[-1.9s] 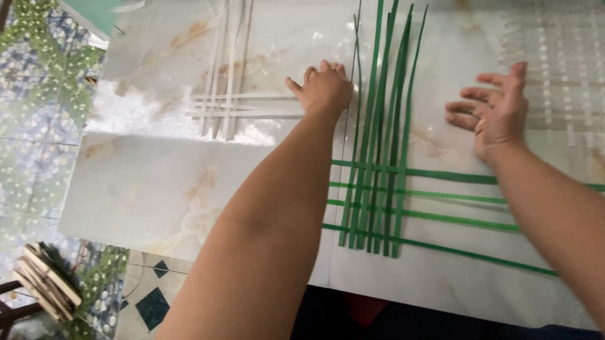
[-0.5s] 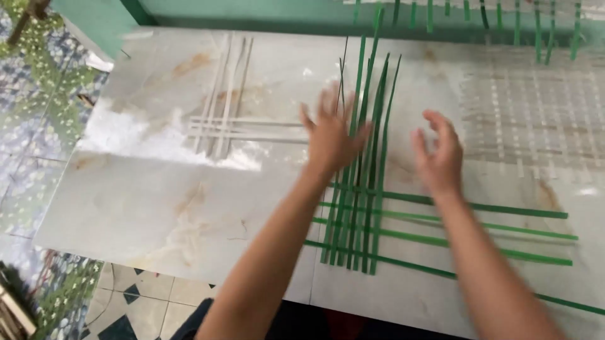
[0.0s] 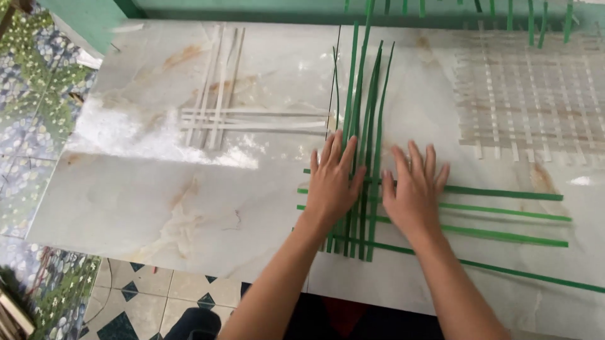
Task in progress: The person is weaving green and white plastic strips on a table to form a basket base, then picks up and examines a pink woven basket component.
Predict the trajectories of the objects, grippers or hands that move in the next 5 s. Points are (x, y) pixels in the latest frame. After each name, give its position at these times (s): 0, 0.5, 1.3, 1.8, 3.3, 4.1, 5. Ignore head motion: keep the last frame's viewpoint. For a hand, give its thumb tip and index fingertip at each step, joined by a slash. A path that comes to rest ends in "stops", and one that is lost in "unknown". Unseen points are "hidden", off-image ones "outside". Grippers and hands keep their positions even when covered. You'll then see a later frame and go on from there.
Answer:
green plastic strip lattice: (363, 200) (358, 192) (358, 188) (359, 190) (361, 182) stops
left hand: (363, 169)/(355, 138) (337, 160)/(333, 148) (332, 159)/(333, 142) (331, 157)/(331, 143) (327, 223)/(323, 221) (323, 227)/(327, 203) (356, 217)/(332, 171)
right hand: (384, 173)/(393, 151) (379, 152)/(399, 141) (372, 153)/(405, 131) (380, 149)/(400, 136) (400, 237)/(391, 230) (392, 234)/(393, 194) (368, 209)/(382, 173)

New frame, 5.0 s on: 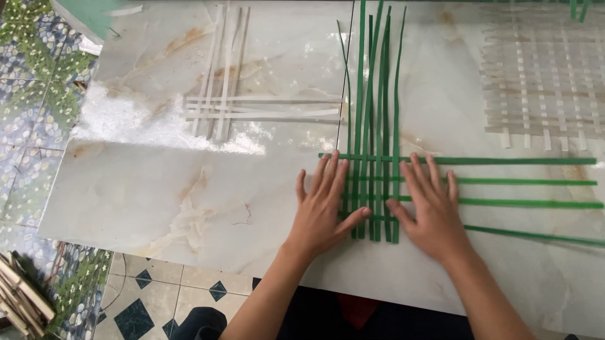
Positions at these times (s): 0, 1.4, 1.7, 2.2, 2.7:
right hand: (385, 201)/(400, 163) (494, 242)/(493, 219) (591, 307)/(575, 286) (509, 218)/outside (528, 244)/(579, 213)

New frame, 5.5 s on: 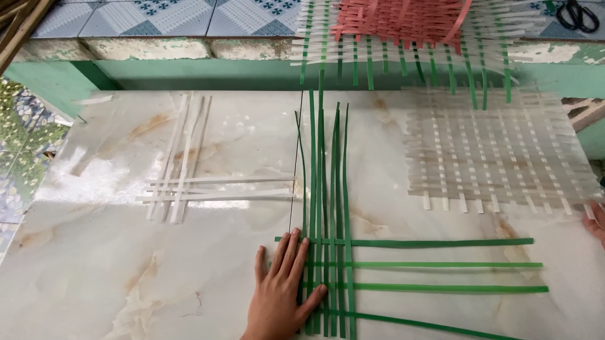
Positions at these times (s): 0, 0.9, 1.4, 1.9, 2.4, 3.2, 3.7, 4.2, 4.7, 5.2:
translucent white woven mat: (493, 149) (493, 157) (492, 160) (462, 155) stops
pink woven basket piece: (401, 19) (401, 19) (401, 19) (401, 19) (401, 19) (400, 8) (401, 15) (387, 41) stops
left hand: (326, 285)/(306, 239) (325, 282)/(307, 235) (325, 280)/(307, 235) (328, 280)/(307, 235) (332, 280)/(310, 234) (333, 278)/(311, 231) (331, 276)/(310, 231) (331, 276)/(311, 231) (329, 283)/(310, 236) (225, 211)/(209, 192)

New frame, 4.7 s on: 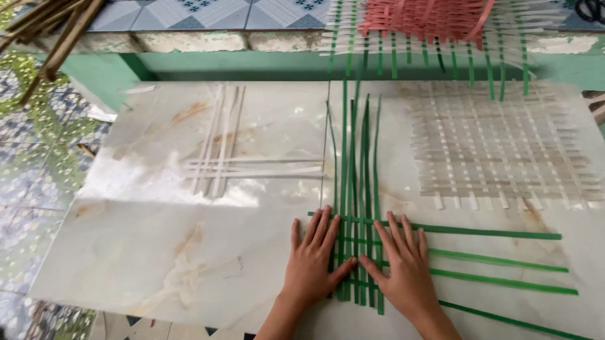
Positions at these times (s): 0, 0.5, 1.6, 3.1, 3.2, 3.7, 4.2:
green plastic strip lattice: (360, 238) (358, 241) (339, 240) (251, 221) (261, 219) (264, 203) (243, 205)
small white strip lattice: (215, 167) (215, 167) (137, 184) (128, 184) (129, 185) (120, 192) (116, 193)
left hand: (356, 259)/(338, 216) (258, 194)/(243, 177) (144, 195)/(148, 188) (151, 200)/(147, 186) (149, 201)/(144, 186) (130, 216)/(126, 192) (126, 215)/(124, 192)
right hand: (360, 260)/(374, 223) (357, 274)/(371, 234) (339, 274)/(354, 230) (241, 252)/(261, 207) (253, 252)/(271, 206) (255, 231)/(278, 196) (232, 234)/(255, 198)

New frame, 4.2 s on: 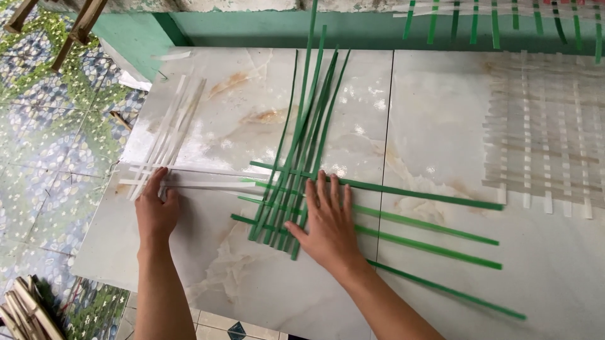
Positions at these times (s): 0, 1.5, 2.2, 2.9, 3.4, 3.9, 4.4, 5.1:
green plastic strip lattice: (291, 189) (235, 170) stops
translucent white woven mat: (552, 130) (552, 130) outside (595, 143) stops
left hand: (168, 193)/(165, 168) (170, 191)/(166, 167) (265, 182)/(262, 158) (472, 51)/(466, 29) (482, 20)/(474, 2) (486, 5)/outside (484, 0)/outside outside
right hand: (283, 224)/(308, 183) (275, 225)/(288, 161) (533, 198)/(570, 172) outside outside outside outside outside

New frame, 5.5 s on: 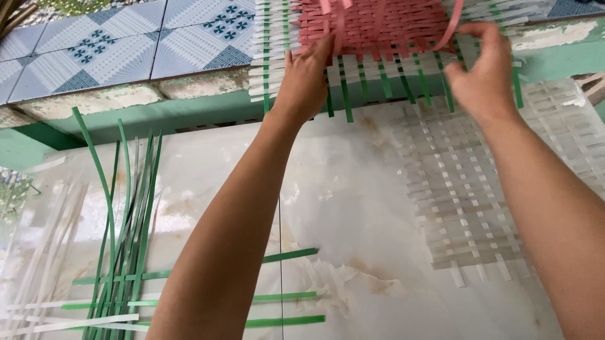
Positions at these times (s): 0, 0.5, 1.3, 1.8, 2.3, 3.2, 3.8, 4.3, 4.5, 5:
pink woven basket piece: (374, 24) (374, 24) (385, 23) (385, 22) (388, 23) (403, 20) outside outside outside outside
left hand: (301, 82)/(332, 42) (299, 55)/(290, 30) (302, 44)/(289, 36) (310, 44)/(303, 44) (308, 38)/(301, 36) (298, 52)/(288, 40) (317, 276)/(314, 243) outside outside outside
right hand: (458, 65)/(464, 33) (457, 29)/(468, 20) (461, 36)/(462, 36) (448, 42)/(456, 40) (456, 37)/(454, 31) (489, 58)/(495, 60) outside outside outside outside

